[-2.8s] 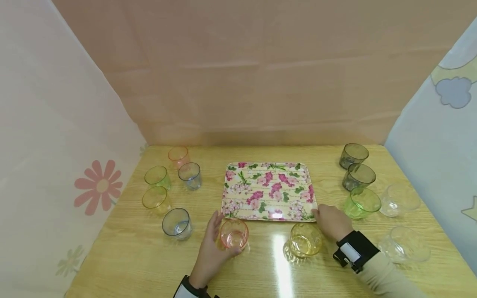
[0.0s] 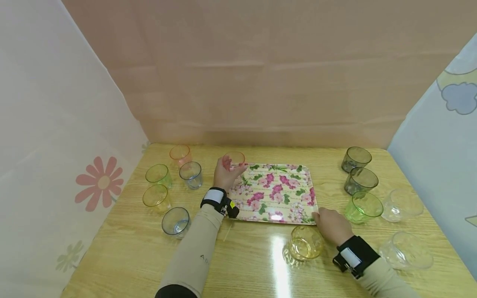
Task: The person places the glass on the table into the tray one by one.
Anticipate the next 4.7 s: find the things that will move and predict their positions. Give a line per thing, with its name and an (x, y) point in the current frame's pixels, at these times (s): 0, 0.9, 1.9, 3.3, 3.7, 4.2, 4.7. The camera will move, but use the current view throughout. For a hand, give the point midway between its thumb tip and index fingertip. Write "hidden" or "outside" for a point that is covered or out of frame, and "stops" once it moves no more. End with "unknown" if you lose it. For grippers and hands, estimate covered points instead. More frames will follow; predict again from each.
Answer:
left hand: (239, 160) (242, 161) (235, 157) (300, 228) (310, 238) (312, 242) (315, 246)

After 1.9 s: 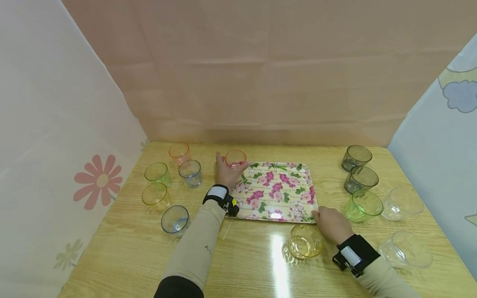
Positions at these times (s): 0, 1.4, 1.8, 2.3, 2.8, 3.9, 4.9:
yellow glass: (306, 242) (306, 242) (306, 242) (306, 242) (306, 240) (272, 201) (236, 182)
left hand: (234, 156) (300, 227) (309, 237) (312, 241) (315, 245) (280, 201) (240, 180)

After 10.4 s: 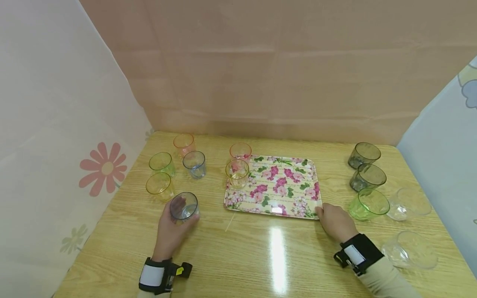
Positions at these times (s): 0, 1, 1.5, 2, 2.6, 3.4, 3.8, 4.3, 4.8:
blue glass: (184, 208) (226, 194) (232, 194) stops
left hand: (191, 207) (233, 193) (239, 193) (240, 193) (240, 193) (214, 176) (223, 180) (229, 185) (230, 186)

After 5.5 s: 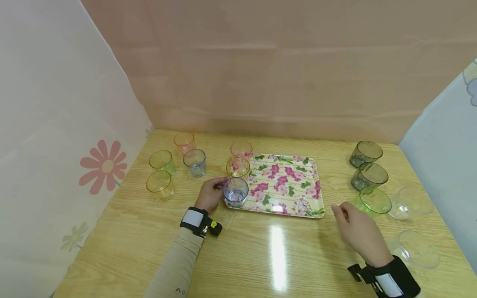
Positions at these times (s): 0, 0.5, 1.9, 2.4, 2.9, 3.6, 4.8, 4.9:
clear glass: (413, 249) (413, 249) hidden (409, 250) (404, 238) (354, 203) (274, 160) (272, 159)
right hand: (341, 215) (398, 216) unknown

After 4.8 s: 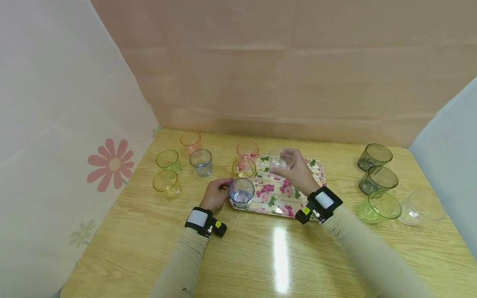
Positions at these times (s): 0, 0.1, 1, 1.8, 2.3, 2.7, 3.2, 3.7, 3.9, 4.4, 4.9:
clear glass: (281, 161) (279, 160) (269, 157) stops
right hand: (283, 159) (281, 158) (272, 157) (271, 155) (276, 153) (281, 148) (295, 155) (351, 183) (375, 192) (398, 195) (394, 204)

